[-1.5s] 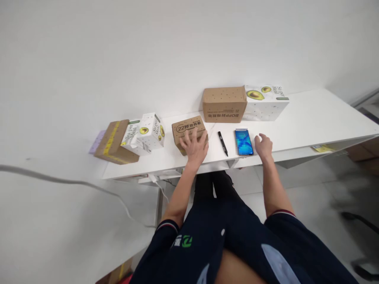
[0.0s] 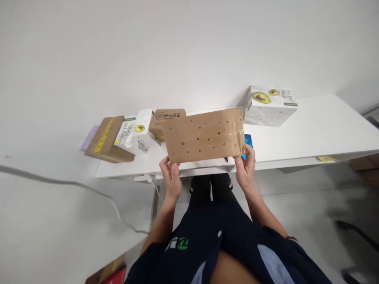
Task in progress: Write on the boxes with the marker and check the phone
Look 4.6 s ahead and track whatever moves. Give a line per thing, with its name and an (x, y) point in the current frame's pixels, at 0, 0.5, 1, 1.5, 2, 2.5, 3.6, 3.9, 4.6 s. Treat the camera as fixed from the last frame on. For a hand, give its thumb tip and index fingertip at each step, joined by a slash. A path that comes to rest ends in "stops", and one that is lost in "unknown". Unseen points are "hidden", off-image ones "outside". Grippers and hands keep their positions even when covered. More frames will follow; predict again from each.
long brown box with yellow tape and label: (204, 136) (190, 151) (185, 141) (190, 151) (190, 151) (191, 151) (199, 142) (204, 155) (198, 144)
black marker: (221, 148) (221, 148) (221, 148) (221, 148) (221, 148) (220, 144) (234, 139) (273, 142) (228, 132)
right hand: (238, 152)/(241, 142) (218, 163)/(220, 153) (217, 150)/(215, 145) (214, 164)/(217, 158) (220, 156)/(218, 150) (221, 151)/(223, 150) (231, 146)/(234, 150) (264, 137)/(254, 141) (208, 132)/(208, 134)

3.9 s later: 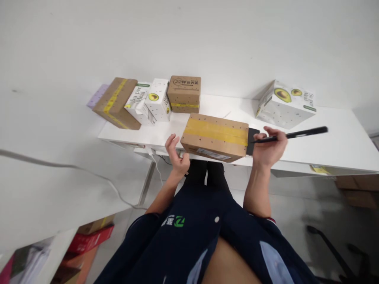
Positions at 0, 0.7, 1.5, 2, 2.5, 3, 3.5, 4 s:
long brown box with yellow tape and label: (215, 137) (211, 125) (213, 122) (214, 122) (207, 122) stops
black marker: (290, 135) (249, 115) (234, 119) (241, 116) (251, 136) (229, 146) stops
left hand: (188, 150)/(180, 137) (208, 139)/(207, 133) (208, 139)/(207, 133) (208, 139)/(208, 132) (199, 136)/(199, 129) stops
right hand: (280, 130)/(268, 133) (227, 113)/(225, 117) (215, 123)/(216, 126) (220, 118)/(222, 124) (243, 140)/(244, 143) (242, 140)/(256, 136) (243, 143)/(259, 144) (251, 142)/(262, 138)

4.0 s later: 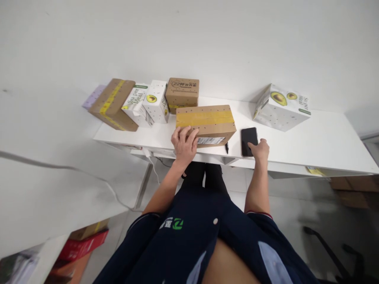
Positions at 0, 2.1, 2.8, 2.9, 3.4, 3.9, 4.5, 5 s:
smartphone: (249, 141) (210, 153) (233, 151) (251, 150) (260, 153) (262, 150) stops
long brown box with yellow tape and label: (205, 125) (207, 123) (205, 126) (206, 126) (206, 126) (206, 125) (213, 118) (223, 113)
black marker: (227, 148) (227, 148) (227, 148) (227, 148) (227, 148) (227, 148) (260, 133) (270, 97)
left hand: (197, 138)/(196, 131) (195, 140)/(195, 131) (197, 138)/(196, 132) (197, 138)/(196, 131) (197, 138)/(196, 131) (198, 138)/(196, 131) (198, 133)/(203, 122) (207, 127)/(212, 115)
right hand: (249, 144)/(259, 140) (219, 142)/(197, 143) (243, 143)/(224, 140) (262, 146)/(245, 141) (266, 148)/(264, 151) (250, 142)/(254, 138) (256, 142)/(257, 138) (263, 102)/(276, 98)

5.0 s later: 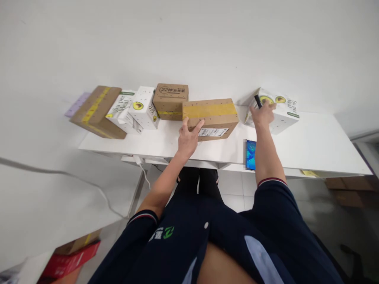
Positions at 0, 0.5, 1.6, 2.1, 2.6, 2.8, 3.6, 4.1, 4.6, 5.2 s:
long brown box with yellow tape and label: (210, 119) (226, 111) (261, 106) stops
white avocado Super Meal box: (274, 111) (296, 128) (234, 140) (208, 137) (200, 135) (198, 128) (204, 137) (203, 139) stops
black marker: (258, 102) (302, 137) (222, 190) (255, 158) (228, 150) (226, 152) (229, 162) (240, 153) (236, 157) (266, 170)
left hand: (196, 134)/(201, 121) (217, 119)/(217, 111) (218, 130)/(215, 116) (179, 143)/(177, 135) unknown
right hand: (252, 106)/(265, 101) (290, 137)/(298, 128) (218, 176)/(225, 159) (247, 149)/(243, 146) (223, 145)/(224, 145) (220, 146)/(222, 144) (221, 159)/(222, 157) (231, 146)/(229, 144) (225, 152)/(225, 146) (267, 155)/(254, 151)

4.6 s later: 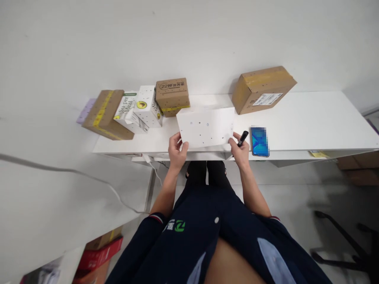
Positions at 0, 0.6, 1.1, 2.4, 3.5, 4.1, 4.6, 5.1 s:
smartphone: (259, 141) (259, 141) (259, 141) (259, 141) (258, 138) (258, 144) (255, 148) (250, 156)
black marker: (242, 140) (274, 147) (240, 127) (245, 125) hidden hidden hidden hidden
left hand: (187, 142)/(181, 133) (200, 150)/(196, 141) (221, 144)/(215, 135) (217, 144)/(214, 133) (212, 144)/(215, 132) stops
right hand: (230, 138)/(230, 133) (273, 135)/(259, 134) (227, 121)/(228, 118) (233, 120)/(232, 125) (248, 143)/(267, 142) (266, 148)/(265, 153) (262, 153)/(249, 152) (257, 158)/(243, 155)

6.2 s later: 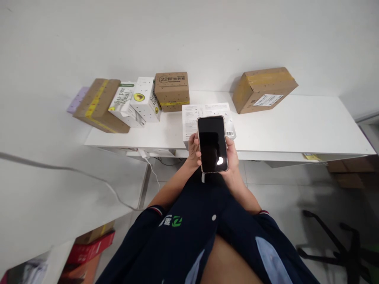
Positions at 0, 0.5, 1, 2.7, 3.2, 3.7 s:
smartphone: (212, 144) (213, 140) (217, 140) (254, 140) stops
white avocado Super Meal box: hidden hidden (206, 123) (206, 119) (237, 94) (288, 58)
right hand: (222, 136)/(204, 137) (223, 132)/(204, 134) (230, 132)/(211, 131) (241, 137)/(243, 131) (248, 125)/(256, 114) (294, 80)/(310, 71)

